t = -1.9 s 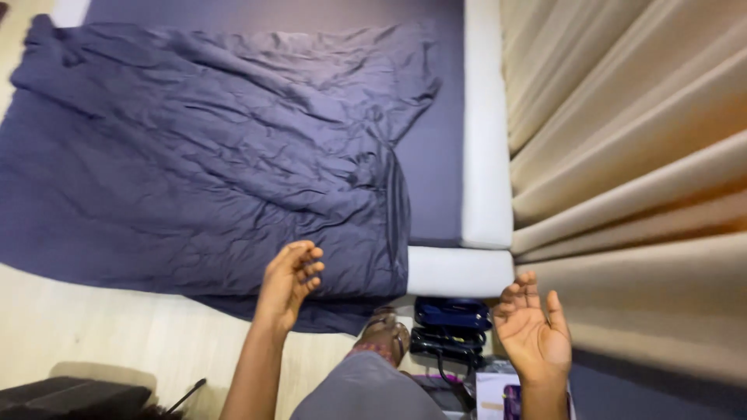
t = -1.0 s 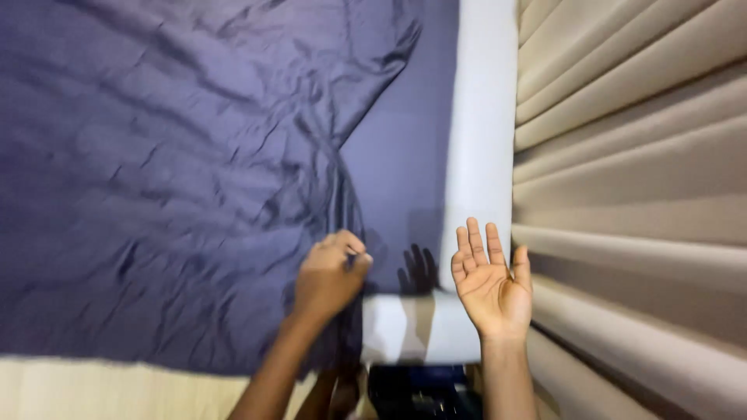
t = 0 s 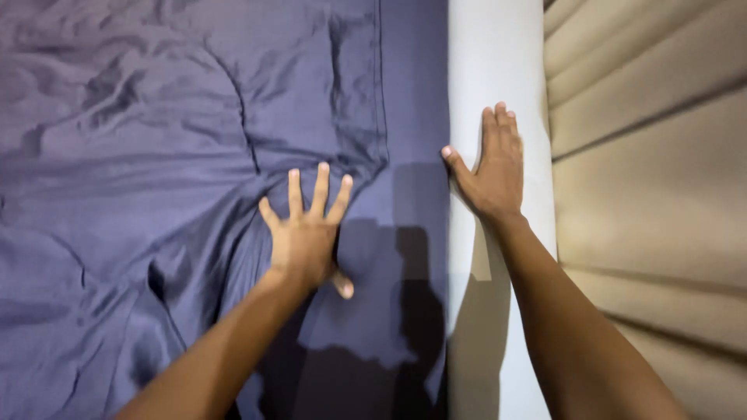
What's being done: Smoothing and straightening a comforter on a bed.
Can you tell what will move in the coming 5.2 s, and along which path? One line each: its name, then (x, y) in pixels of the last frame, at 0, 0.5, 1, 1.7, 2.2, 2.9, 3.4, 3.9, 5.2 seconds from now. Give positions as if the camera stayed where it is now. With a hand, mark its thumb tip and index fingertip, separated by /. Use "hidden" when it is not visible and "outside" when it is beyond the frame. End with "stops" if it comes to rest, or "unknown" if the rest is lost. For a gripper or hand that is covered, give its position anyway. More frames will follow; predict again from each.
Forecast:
dark purple quilted comforter: (146, 233) (146, 233) (129, 258) (192, 170) (200, 155) (207, 190) stops
left hand: (350, 296)/(349, 182) (353, 241)/(300, 187) (255, 167)/(209, 148) outside (439, 18)/outside (421, 293)/(376, 222) (423, 282)/(380, 207) (419, 249)/(377, 180) (371, 268)/(349, 217)
right hand: (455, 147)/(497, 112) (449, 150)/(487, 101) (452, 158)/(487, 106) (452, 164)/(493, 116) (479, 175)/(477, 128) (465, 163)/(488, 119) (450, 160)/(493, 124) (432, 272)/(460, 234) (399, 220)/(420, 174)

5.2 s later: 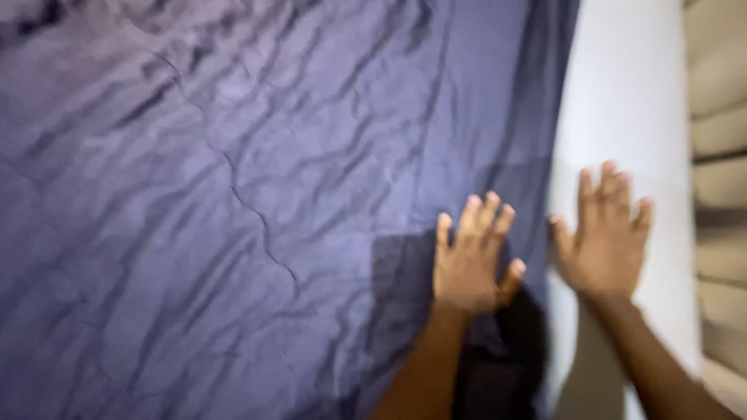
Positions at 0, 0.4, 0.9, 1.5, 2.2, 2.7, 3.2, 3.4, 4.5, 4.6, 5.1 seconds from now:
dark purple quilted comforter: (233, 187) (233, 187) (268, 178) (278, 184) (306, 184) (325, 200) (332, 209) (319, 195) (161, 166) (152, 171) (220, 211)
left hand: (522, 263)/(506, 206) (506, 204)/(500, 162) (458, 311)/(417, 293) (495, 324)/(458, 303) (494, 359)/(443, 337) (545, 387)/(536, 352) (647, 328)/(622, 314) (601, 325)/(588, 324) unknown
right hand: (553, 217)/(588, 170) (542, 224)/(557, 188) (532, 264)/(553, 252) (476, 240)/(473, 244) (620, 298)/(590, 302) (691, 218)/(681, 206) (694, 317)/(629, 306) (565, 385)/(554, 366) (568, 350)/(529, 337) (561, 342)/(547, 349) (565, 262)/(528, 254)

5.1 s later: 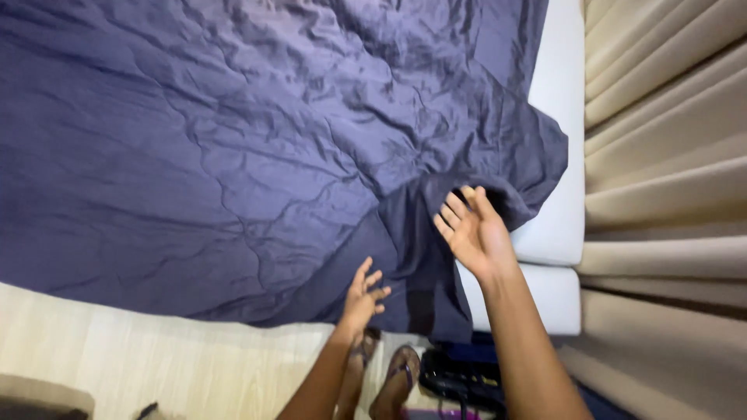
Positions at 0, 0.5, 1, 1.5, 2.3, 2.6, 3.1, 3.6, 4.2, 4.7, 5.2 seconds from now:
dark purple quilted comforter: (251, 140) (251, 140) (308, 162) (297, 151) hidden hidden hidden hidden hidden hidden hidden
left hand: (385, 290)/(371, 261) (412, 306)/(416, 300) (401, 330)/(396, 312) (401, 312)/(399, 283) unknown
right hand: (481, 193)/(460, 191) (465, 290)/(462, 289) (436, 290)/(426, 294) (469, 293)/(454, 310) unknown

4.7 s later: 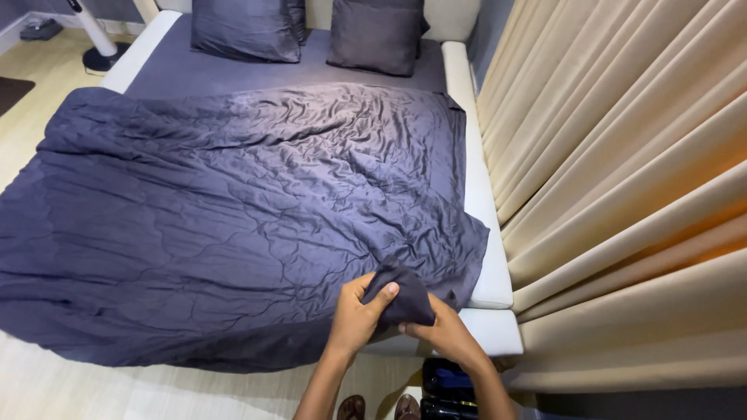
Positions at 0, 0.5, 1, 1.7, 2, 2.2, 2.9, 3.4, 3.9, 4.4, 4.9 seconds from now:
dark purple quilted comforter: (245, 222) (251, 217) (241, 217) (236, 191) (239, 180) (243, 181) (249, 193) (255, 172) (251, 221) (251, 245) (262, 224)
left hand: (395, 284)/(400, 284) (422, 329)/(403, 286) (426, 347)/(411, 321) (378, 286)/(376, 265) (274, 299)/(280, 287) (246, 301)/(247, 283) (231, 262)/(228, 261) (217, 267)/(215, 256) (218, 346)/(217, 332) (281, 395)/(290, 398) (243, 326)/(247, 315)
right hand: (403, 325)/(403, 298) (419, 301)/(407, 301) (418, 300)/(411, 297) (428, 238)/(428, 225) (501, 214)/(481, 210) (471, 227)/(469, 222) (436, 301)/(442, 277) (451, 251)/(449, 241) (454, 313)/(443, 304) (539, 348)/(519, 336) (534, 330)/(522, 304)

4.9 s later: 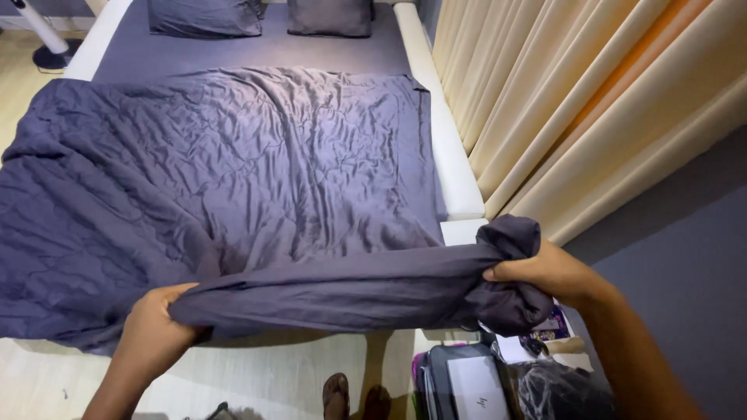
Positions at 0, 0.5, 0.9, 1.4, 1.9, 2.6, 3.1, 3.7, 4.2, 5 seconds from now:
dark purple quilted comforter: (222, 204) (214, 188) (214, 181) (185, 161) (154, 129) (154, 92) (125, 87) (145, 46) (169, 49) (156, 55)
left hand: (215, 307)/(219, 297) (243, 305)/(225, 275) (256, 293)/(243, 258) (285, 208)/(281, 195) (237, 150)/(239, 144) (115, 4)/(104, 31) outside (284, 66)/(278, 58) outside (271, 60)/(258, 53)
right hand: (493, 276)/(482, 256) (477, 243)/(469, 229) (433, 223)/(431, 207) (314, 198)/(316, 167) (272, 135)/(271, 143) (231, 148)/(242, 144) (301, 92)/(305, 108) (265, 10)/(270, 17) (302, 99)/(294, 89) (255, 46)/(260, 53)

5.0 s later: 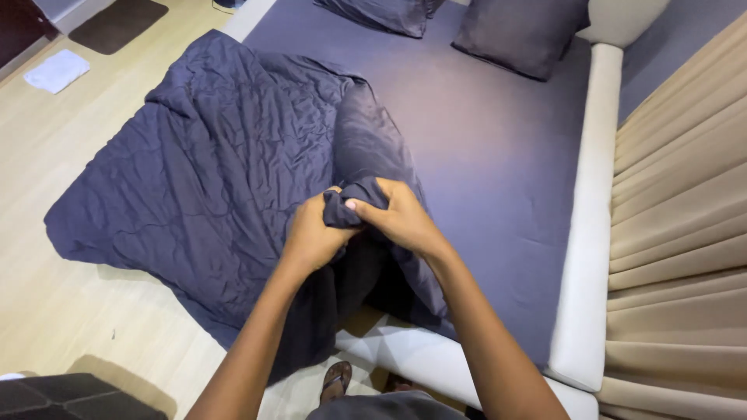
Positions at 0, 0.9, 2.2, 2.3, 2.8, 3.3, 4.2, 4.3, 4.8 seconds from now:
dark purple quilted comforter: (228, 192) (229, 189) (200, 191) (204, 192) (209, 197) (220, 196) (234, 201) (231, 203) (245, 202)
left hand: (365, 224)/(353, 206) (174, 106)/(111, 60) (340, 176)/(334, 167) (316, 165)/(304, 159) (278, 197)/(280, 194) (367, 290)/(369, 294) (410, 284)/(405, 274) (416, 284)/(411, 281) (442, 348)/(419, 319)
right hand: (351, 205)/(356, 206) (400, 273)/(393, 275) (373, 282)/(381, 274) (393, 276)/(394, 279) (402, 237)/(403, 258) (420, 244)/(424, 243) (432, 274)/(411, 280) (418, 295)/(408, 285) (483, 331)/(475, 317)

